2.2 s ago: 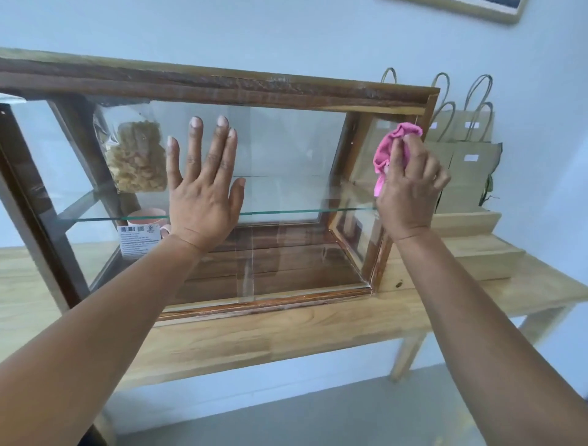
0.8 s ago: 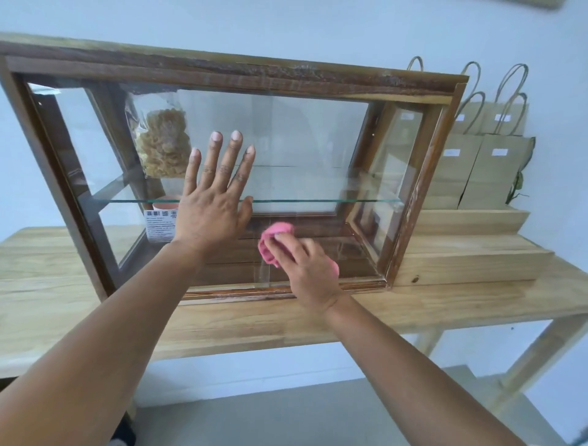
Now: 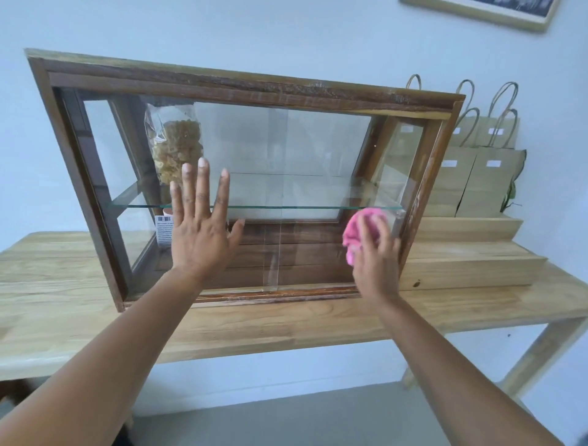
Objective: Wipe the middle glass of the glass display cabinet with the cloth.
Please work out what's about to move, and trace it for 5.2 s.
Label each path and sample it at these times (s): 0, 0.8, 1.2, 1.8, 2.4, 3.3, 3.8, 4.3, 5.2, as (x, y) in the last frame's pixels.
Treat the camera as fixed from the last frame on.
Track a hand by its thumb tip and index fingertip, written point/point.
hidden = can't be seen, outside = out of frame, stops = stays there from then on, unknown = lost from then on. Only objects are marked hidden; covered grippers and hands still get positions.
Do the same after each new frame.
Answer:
pink cloth: (363, 233) (319, 150) (280, 227) (275, 282) (387, 290) (341, 307) (312, 309) (284, 302) (228, 310)
left hand: (238, 214)/(218, 168) (218, 223)/(212, 177) (210, 229)/(206, 176) (201, 240)/(158, 179) (258, 260)/(244, 203) (233, 272)/(231, 220) (182, 279)/(171, 224) (130, 270)/(87, 230) (129, 276)/(137, 250)
right hand: (357, 245)/(361, 215) (312, 168)/(312, 123) (285, 236)/(259, 214) (274, 298)/(249, 283) (390, 303)/(377, 293) (324, 310)/(319, 293) (303, 309)/(298, 294) (280, 305)/(278, 294) (217, 308)/(217, 301)

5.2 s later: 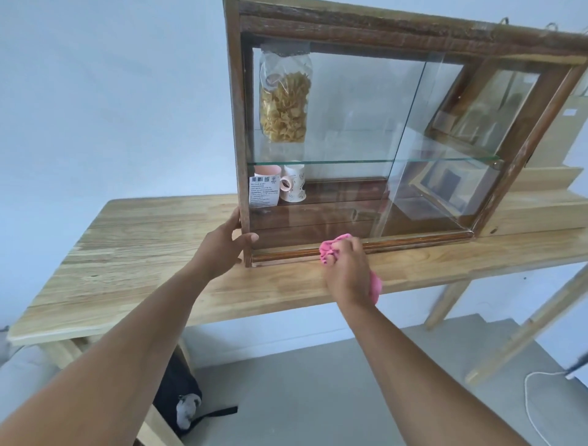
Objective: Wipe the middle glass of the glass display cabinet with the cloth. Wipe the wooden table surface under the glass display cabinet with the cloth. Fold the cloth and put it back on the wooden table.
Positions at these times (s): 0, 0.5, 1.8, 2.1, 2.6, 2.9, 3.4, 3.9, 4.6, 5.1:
pink cloth: (345, 260) (303, 267) (420, 257) (465, 245) (409, 252) (283, 273) (181, 292) (139, 263) (102, 268) (116, 282)
left hand: (253, 234)/(251, 209) (254, 232)/(240, 208) (357, 261)/(356, 257) (360, 286)/(340, 274) (217, 294)/(200, 280) (188, 292)/(188, 282) (140, 264)/(164, 261) (101, 257)/(114, 236) (48, 261)/(74, 265) (53, 267)/(52, 259)
right hand: (333, 260)/(331, 253) (300, 282)/(297, 268) (427, 273)/(417, 255) (452, 256)/(462, 245) (400, 266)/(406, 253) (255, 303)/(282, 264) (180, 267)/(175, 273) (146, 227)/(152, 227) (121, 215)/(113, 216) (143, 248)/(147, 223)

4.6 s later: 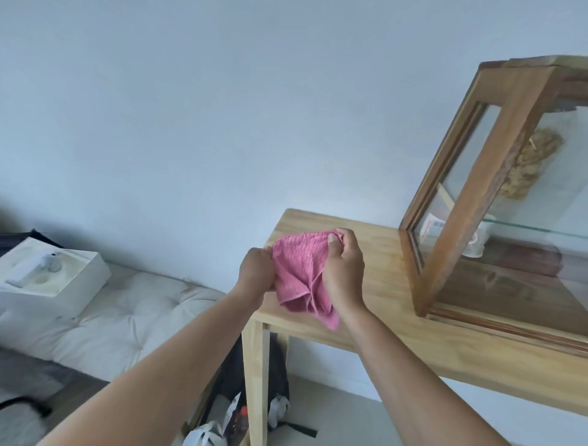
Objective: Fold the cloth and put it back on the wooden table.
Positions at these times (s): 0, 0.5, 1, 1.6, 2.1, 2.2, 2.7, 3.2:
pink cloth: (303, 274) (298, 285) (304, 288) (314, 287) (312, 289) (312, 288) (312, 288) (307, 290)
left hand: (265, 253)/(277, 261) (260, 257)/(258, 249) (295, 269)/(290, 249) (310, 273)/(309, 253) (299, 279)/(301, 250) (298, 280)/(300, 257) (296, 276)/(297, 257) (290, 279)/(289, 255)
right hand: (335, 236)/(330, 234) (326, 263)/(332, 241) (328, 266)/(336, 272) (342, 267)/(339, 267) (345, 270)/(346, 252) (344, 267)/(351, 259) (328, 288)/(338, 277) (333, 281)/(334, 262)

